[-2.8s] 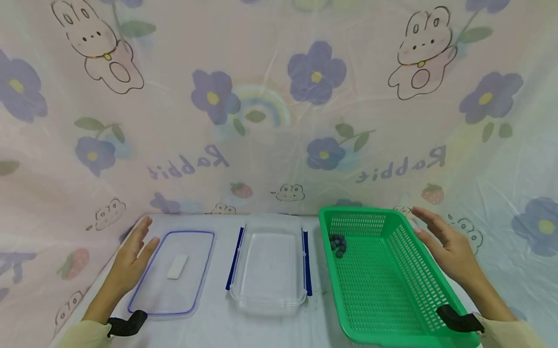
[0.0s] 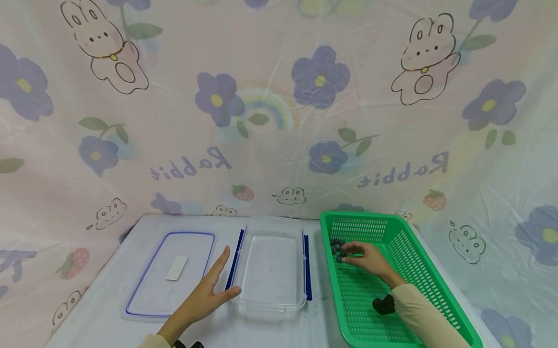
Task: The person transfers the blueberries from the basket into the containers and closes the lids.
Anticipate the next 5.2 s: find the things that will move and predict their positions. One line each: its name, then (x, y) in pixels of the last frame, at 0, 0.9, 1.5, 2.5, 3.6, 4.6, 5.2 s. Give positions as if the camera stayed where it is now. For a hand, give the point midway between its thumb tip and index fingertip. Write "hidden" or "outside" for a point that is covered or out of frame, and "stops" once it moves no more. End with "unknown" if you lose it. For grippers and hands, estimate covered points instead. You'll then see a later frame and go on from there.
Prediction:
blueberry: (339, 259) (339, 259) (339, 259) (337, 261) (339, 258) (343, 237) (332, 227)
left hand: (235, 269) (242, 276) (246, 276) stops
right hand: (347, 256) (342, 259) (341, 262) (341, 264) (344, 261) (347, 240) (336, 230)

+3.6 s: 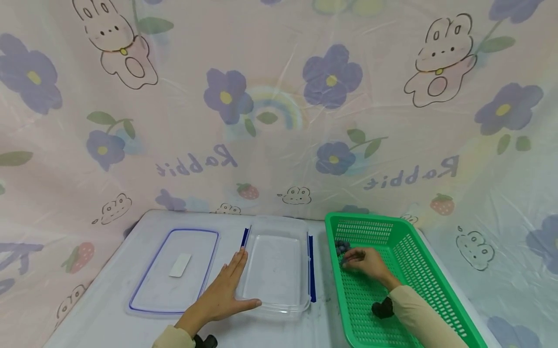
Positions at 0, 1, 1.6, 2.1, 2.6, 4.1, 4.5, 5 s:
blueberry: (344, 260) (350, 239) (340, 229) (314, 225) (288, 220) (261, 236) (262, 241) (261, 244)
right hand: (349, 263) (353, 243) (343, 232) (317, 228) (291, 224) (263, 239) (263, 243) (262, 247)

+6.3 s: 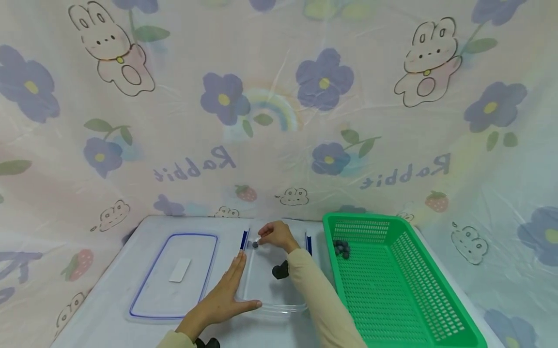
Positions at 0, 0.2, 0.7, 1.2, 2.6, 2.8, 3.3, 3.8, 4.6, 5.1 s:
right hand: (260, 240) (260, 237) (259, 235) (266, 233) (324, 216) (335, 211) (349, 221) (349, 239) (349, 251) (350, 255)

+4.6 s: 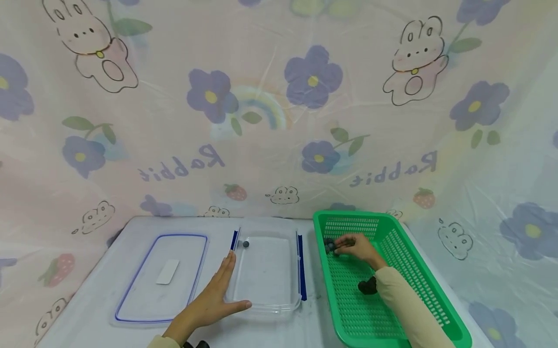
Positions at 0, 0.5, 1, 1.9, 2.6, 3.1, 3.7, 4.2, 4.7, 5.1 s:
blueberry: (336, 252) (336, 252) (336, 254) (338, 247) (338, 241) (338, 238) (341, 230) (338, 226) (327, 221) (307, 219)
right hand: (339, 249) (340, 253) (339, 256) (340, 251) (341, 244) (341, 240) (344, 233) (342, 228) (331, 224) (311, 221)

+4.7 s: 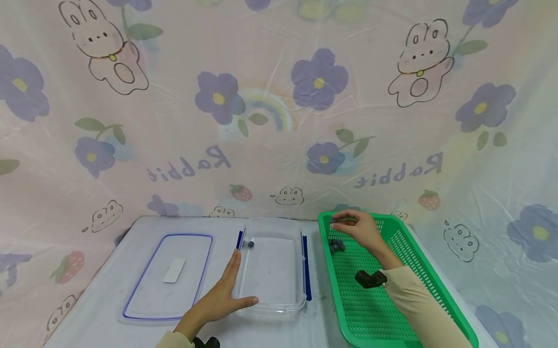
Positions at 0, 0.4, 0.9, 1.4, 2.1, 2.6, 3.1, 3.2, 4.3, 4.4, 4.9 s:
blueberry: (332, 221) (313, 218) (291, 220) (274, 219) (260, 221) (255, 231) (250, 241) (250, 241) (250, 252) stops
right hand: (336, 224) (316, 221) (295, 221) (277, 222) (261, 225) (257, 233) (252, 244) (252, 245) (252, 254) stops

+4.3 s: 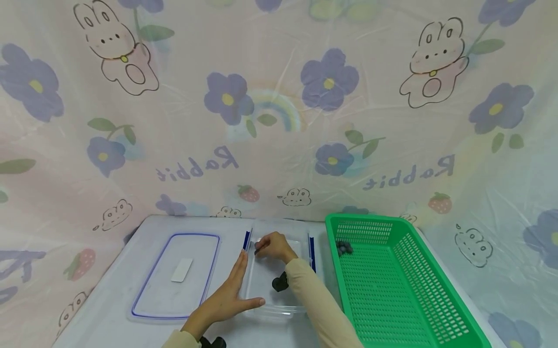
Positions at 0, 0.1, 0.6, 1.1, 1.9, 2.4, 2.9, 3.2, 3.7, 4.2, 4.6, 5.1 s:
right hand: (258, 254) (259, 255) (258, 255) (260, 249) (263, 235) (274, 231) (290, 226) (309, 221) (340, 221) (353, 235) (353, 243) (352, 249)

